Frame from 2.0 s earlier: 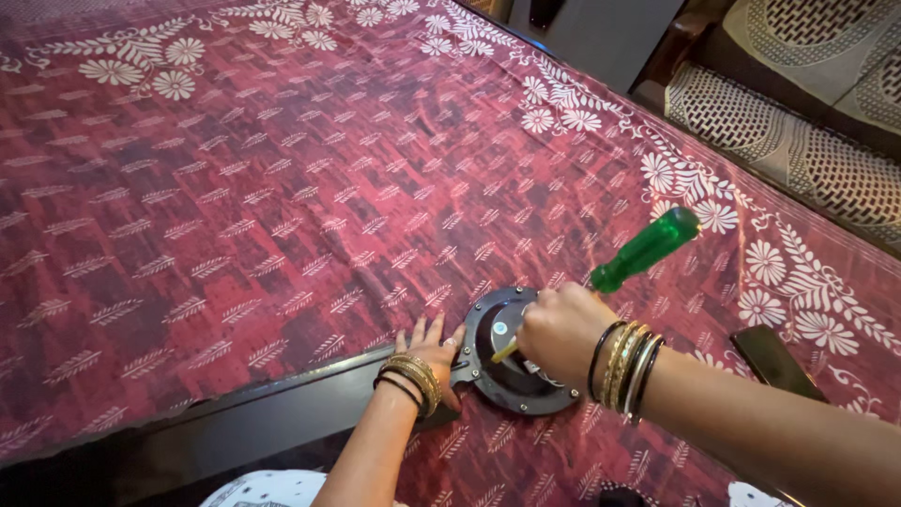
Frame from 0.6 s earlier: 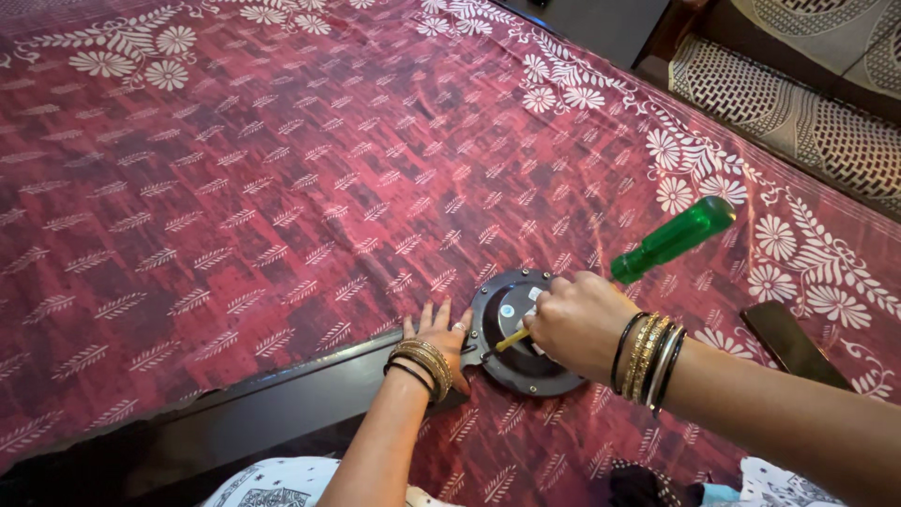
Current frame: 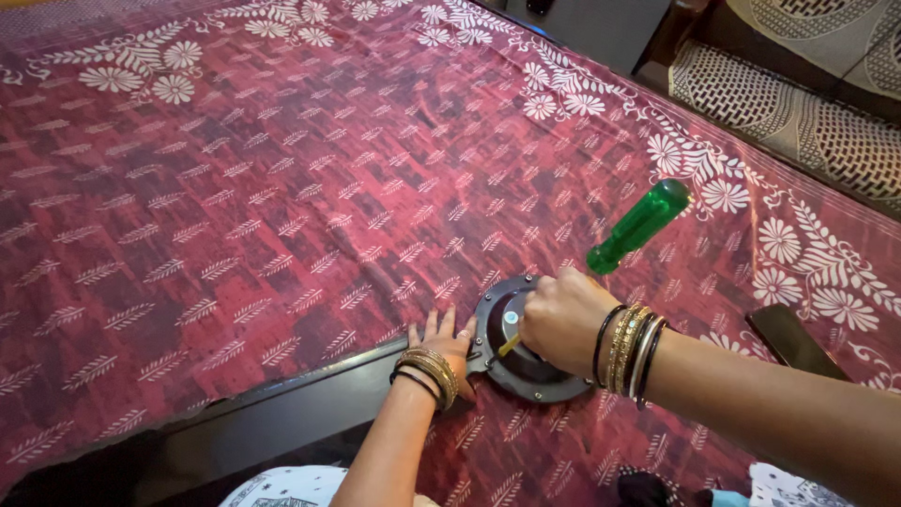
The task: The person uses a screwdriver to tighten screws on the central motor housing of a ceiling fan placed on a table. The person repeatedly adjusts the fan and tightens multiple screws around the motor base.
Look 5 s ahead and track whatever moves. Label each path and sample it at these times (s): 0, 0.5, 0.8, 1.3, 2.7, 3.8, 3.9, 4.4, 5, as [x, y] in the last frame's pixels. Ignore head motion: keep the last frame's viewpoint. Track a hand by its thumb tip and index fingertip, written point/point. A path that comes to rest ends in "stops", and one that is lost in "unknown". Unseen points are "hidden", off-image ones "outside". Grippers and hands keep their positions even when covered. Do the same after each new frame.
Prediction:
green-handled screwdriver with yellow shaft: [593, 270] [572, 276] [570, 281] [561, 285] [558, 304] [524, 360] [533, 350] [540, 360] [533, 363]
left hand: [472, 404]/[472, 313] [473, 404]/[475, 314] [472, 386]/[471, 318] [569, 270]/[599, 236] [654, 214]/[614, 256] [524, 326]/[507, 289] [536, 312]/[519, 274] [529, 344]/[535, 306] [512, 352]/[533, 311]
right hand: [544, 337]/[559, 337] [531, 340]/[542, 343] [519, 349]/[519, 329] [474, 298]/[457, 264] [522, 279]/[514, 310] [603, 400]/[600, 374] [601, 398]/[597, 374] [603, 390]/[594, 369] [603, 387]/[597, 356]

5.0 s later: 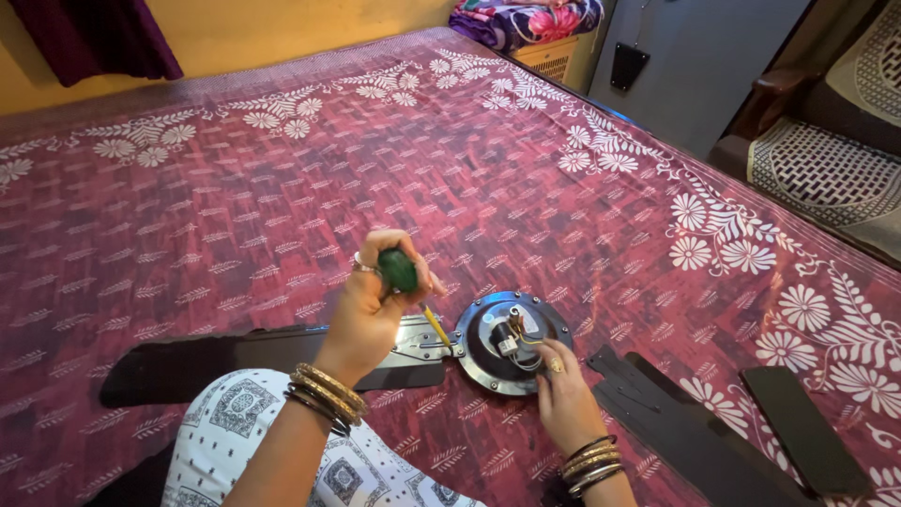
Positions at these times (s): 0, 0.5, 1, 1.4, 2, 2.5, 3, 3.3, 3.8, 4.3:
green-handled screwdriver with yellow shaft: [417, 296] [389, 305] [382, 266] [384, 261] [387, 268] [392, 271] stops
left hand: [411, 291]/[411, 252] [419, 301]/[416, 284] [406, 269]/[415, 255] [413, 261]/[414, 235] [419, 273]/[417, 262] [423, 275]/[422, 263] stops
right hand: [540, 377]/[537, 347] [537, 391]/[560, 346] [515, 384]/[509, 364] [460, 369]/[474, 350] [459, 379]/[471, 356] stops

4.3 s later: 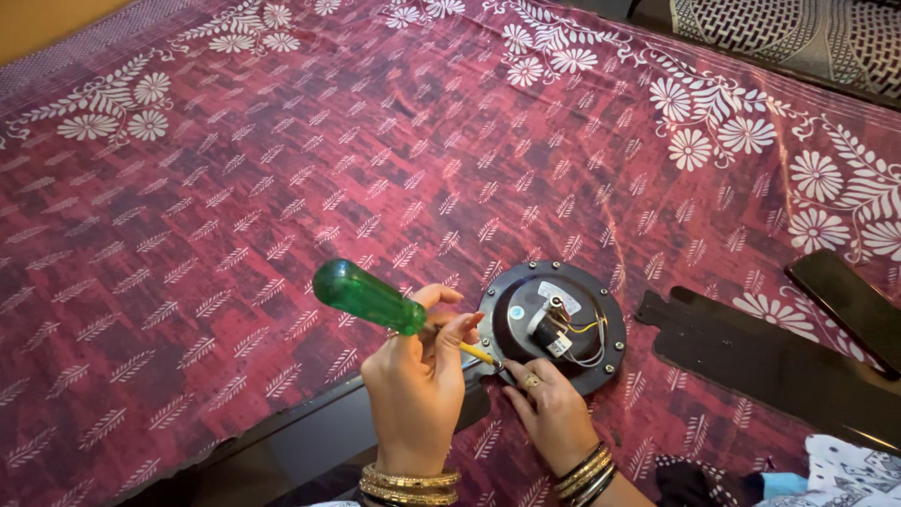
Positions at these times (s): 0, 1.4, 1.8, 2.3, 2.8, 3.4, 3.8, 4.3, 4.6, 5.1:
green-handled screwdriver with yellow shaft: [421, 323] [460, 330] [501, 309] [500, 287] [487, 334] [508, 319] [539, 331] [448, 357] [445, 361] [366, 374]
left hand: [466, 314]/[454, 296] [476, 335]/[489, 337] [503, 337]/[516, 328] [515, 309]/[509, 270] [514, 355]/[511, 325] [473, 258]/[538, 337] [552, 271]/[586, 351] [348, 345]/[455, 351] [352, 353]/[453, 354] [195, 365]/[353, 383]
right hand: [505, 392]/[506, 361] [508, 399]/[508, 349] [504, 359]/[494, 300] [497, 365]/[492, 356] [486, 364]/[488, 363] [494, 367]/[497, 363] [497, 362]/[493, 349] [546, 399]/[539, 386] [544, 398]/[536, 385] [509, 390]/[514, 357]

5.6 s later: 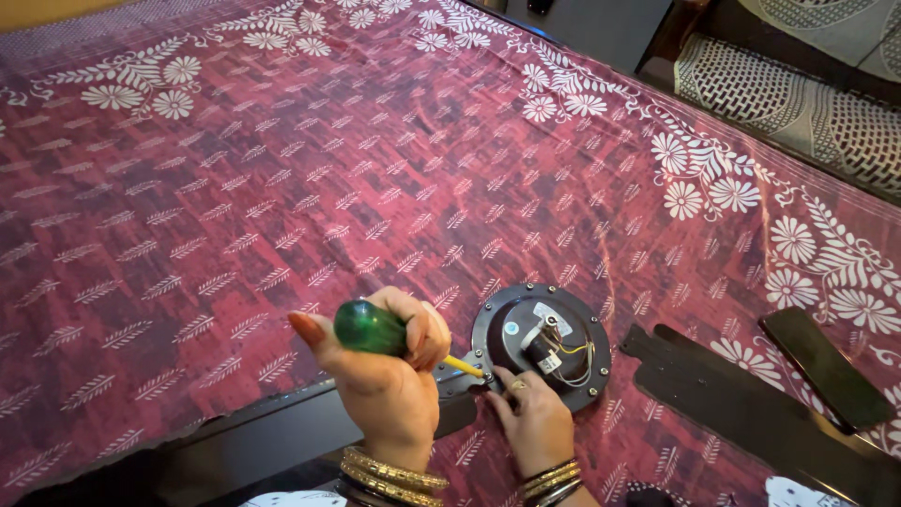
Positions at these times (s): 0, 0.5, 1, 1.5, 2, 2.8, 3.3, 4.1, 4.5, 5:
green-handled screwdriver with yellow shaft: [411, 345] [412, 347] [410, 347] [449, 327] [479, 326] [480, 329] [483, 323] [540, 362] [517, 347] [527, 326]
left hand: [286, 310]/[410, 341] [293, 324]/[415, 348] [289, 325]/[412, 348] [403, 323]/[461, 317] [471, 332]/[495, 306] [402, 282]/[486, 309] [422, 240]/[484, 314] [531, 291]/[554, 353] [502, 277]/[533, 336] [519, 266]/[544, 313]
right hand: [488, 395]/[494, 369] [490, 395]/[494, 367] [489, 397]/[493, 369] [490, 397]/[494, 369] [494, 400]/[495, 369] [496, 407]/[496, 377] [497, 412]/[496, 383] [525, 437]/[521, 401] [571, 459]/[564, 427] [669, 467]/[667, 422]

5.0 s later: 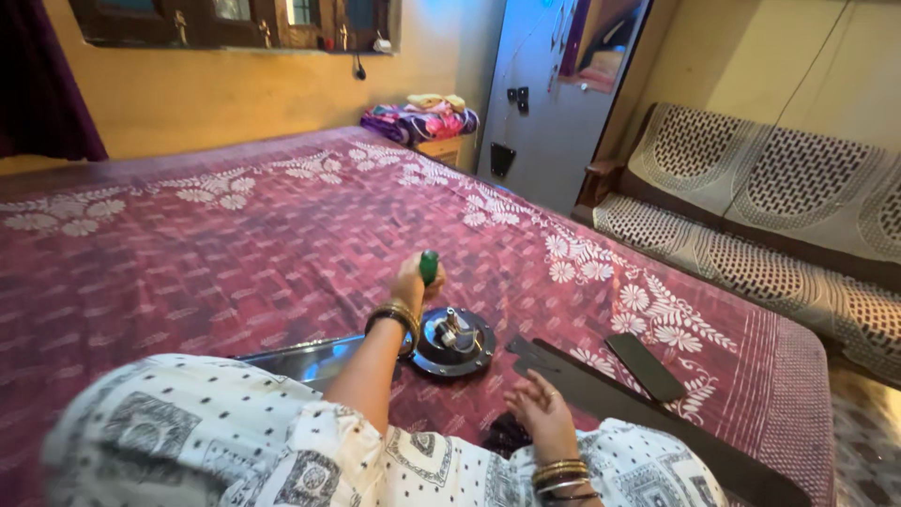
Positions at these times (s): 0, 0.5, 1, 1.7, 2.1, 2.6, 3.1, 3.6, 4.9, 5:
green-handled screwdriver with yellow shaft: [427, 282] [486, 289] [524, 316] [377, 241] [374, 244] [376, 249] [382, 249] [380, 244] stops
left hand: [422, 248]/[435, 274] [508, 276]/[500, 272] [558, 281]/[563, 305] [385, 201]/[385, 227] [382, 213]/[385, 236] [383, 218]/[382, 241] [388, 220]/[389, 244] [383, 216]/[380, 243] stops
right hand: [522, 391]/[526, 370] [509, 383]/[498, 371] [463, 373]/[479, 352] [429, 364]/[429, 349] stops

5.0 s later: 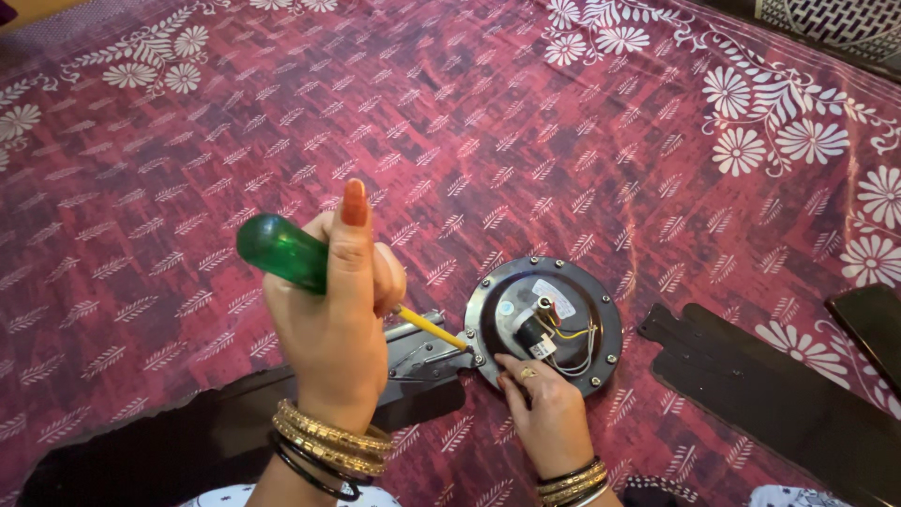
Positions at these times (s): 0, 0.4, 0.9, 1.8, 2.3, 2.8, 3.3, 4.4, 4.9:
left hand: [350, 208]/[364, 271] [350, 205]/[364, 274] [341, 204]/[356, 272] [345, 209]/[353, 280] [351, 212]/[362, 280] [361, 217]/[369, 291] [332, 212]/[349, 288] [346, 215]/[355, 288] [348, 216]/[360, 288]

